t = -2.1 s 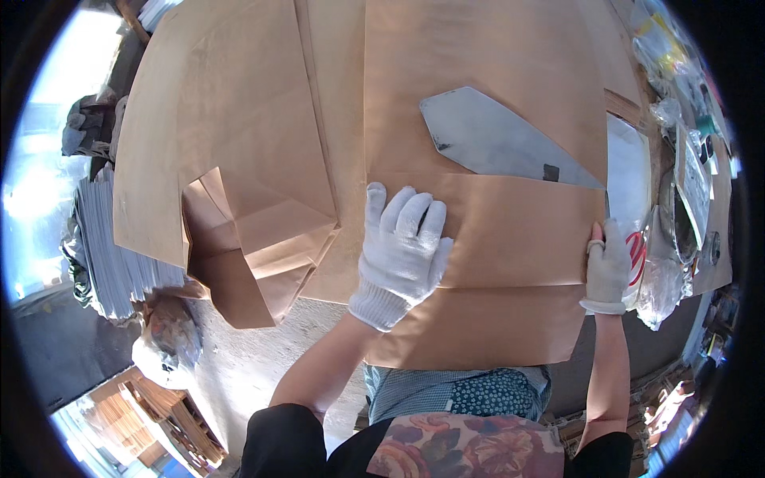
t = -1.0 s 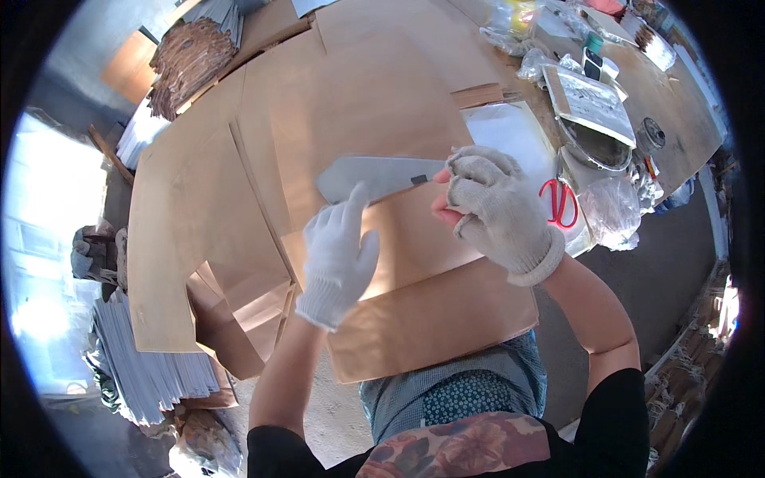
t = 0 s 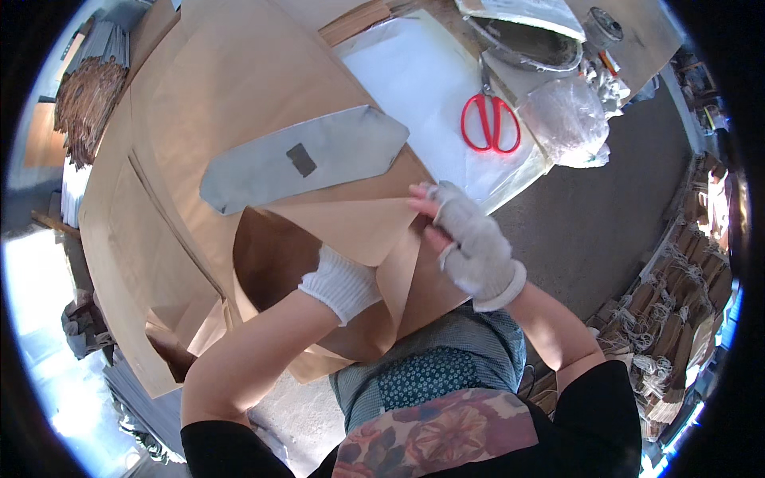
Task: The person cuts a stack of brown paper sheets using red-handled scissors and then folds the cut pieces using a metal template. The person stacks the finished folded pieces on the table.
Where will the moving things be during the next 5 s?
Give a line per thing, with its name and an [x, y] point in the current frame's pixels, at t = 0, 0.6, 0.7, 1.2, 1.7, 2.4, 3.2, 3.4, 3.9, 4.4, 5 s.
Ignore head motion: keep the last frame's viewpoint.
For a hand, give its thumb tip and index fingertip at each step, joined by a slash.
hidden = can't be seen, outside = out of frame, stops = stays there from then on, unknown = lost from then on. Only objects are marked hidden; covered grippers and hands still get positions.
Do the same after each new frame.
metal template plate: [299, 159] [299, 159] [299, 159] [299, 159] [299, 159] [324, 145] [330, 275] [330, 274] [327, 276] [342, 231] [258, 311]
brown paper bag: [329, 215] [338, 214] [339, 216] [292, 229] [304, 222] [292, 207] [292, 218] [292, 218] [294, 220] [300, 213] [283, 220]
left hand: [396, 257]/[392, 224] [328, 199]/[307, 204] [329, 196]/[308, 203] [237, 287]/[237, 260] [286, 279]/[248, 254] [311, 278]/[270, 246] [288, 335]/[276, 325] [305, 339]/[293, 324] [321, 329]/[309, 324] [298, 279]/[263, 245] [321, 308]/[324, 289]
right hand: [432, 231]/[417, 208] [407, 276]/[388, 239] [403, 306]/[377, 275] [365, 252]/[334, 193] [391, 343]/[377, 342] [406, 114]/[422, 89] [423, 199]/[423, 174] [407, 198]/[392, 173] [435, 257]/[408, 233] [410, 236]/[353, 172] [378, 243]/[352, 222]

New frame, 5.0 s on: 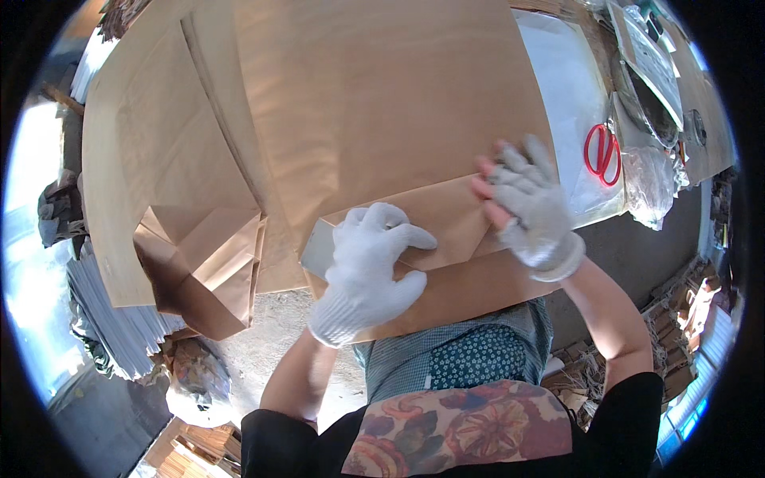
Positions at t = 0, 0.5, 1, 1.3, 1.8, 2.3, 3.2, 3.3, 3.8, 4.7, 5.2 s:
metal template plate: [320, 249] [320, 249] [419, 226] [437, 121] [425, 72] stops
brown paper bag: [394, 149] [404, 134] [382, 137] [331, 219] [192, 197] [168, 187] stops
brown paper bag: hidden hidden hidden hidden [387, 138] [405, 145] [411, 141] [408, 141] [412, 124] [437, 149] [436, 160]
left hand: [405, 265]/[420, 245] [401, 214]/[395, 186] [276, 278]/[296, 255] [218, 235]/[229, 233] [150, 287]/[159, 294] [316, 286]/[316, 276] [367, 186]/[357, 168] [367, 183]/[356, 167] [375, 158]/[384, 105] [484, 234]/[483, 210] [466, 216]/[444, 204]
right hand: [487, 214]/[473, 183] [428, 201]/[410, 166] [531, 213]/[532, 157] [566, 106]/[565, 84] [556, 223]/[558, 178] [594, 213]/[603, 204] [484, 143]/[480, 103] [457, 152]/[449, 111] [519, 132]/[522, 115] [557, 185]/[556, 175] [523, 235]/[529, 199]

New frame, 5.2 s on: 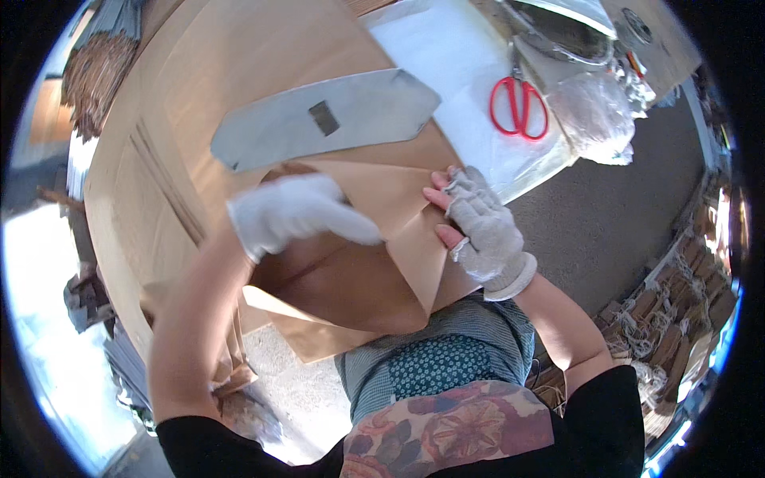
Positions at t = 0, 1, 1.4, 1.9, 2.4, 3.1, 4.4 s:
metal template plate: [323, 118] [323, 118] [323, 118] [323, 118] [363, 91] [359, 244] [430, 196]
brown paper bag: [347, 185] [326, 200] [321, 197] [311, 166] [309, 169] [308, 193] [307, 189]
left hand: [365, 231]/[360, 223] [263, 259]/[254, 231] [296, 258]/[261, 227] [320, 203]/[278, 169] [315, 292]/[280, 266] [300, 311]/[290, 299] [307, 250]/[304, 235]
right hand: [441, 228]/[433, 191] [375, 225]/[348, 163] [404, 334]/[385, 325] [348, 228]/[334, 216] [481, 74]/[484, 54] [449, 179]/[436, 146] [432, 218]/[387, 163]

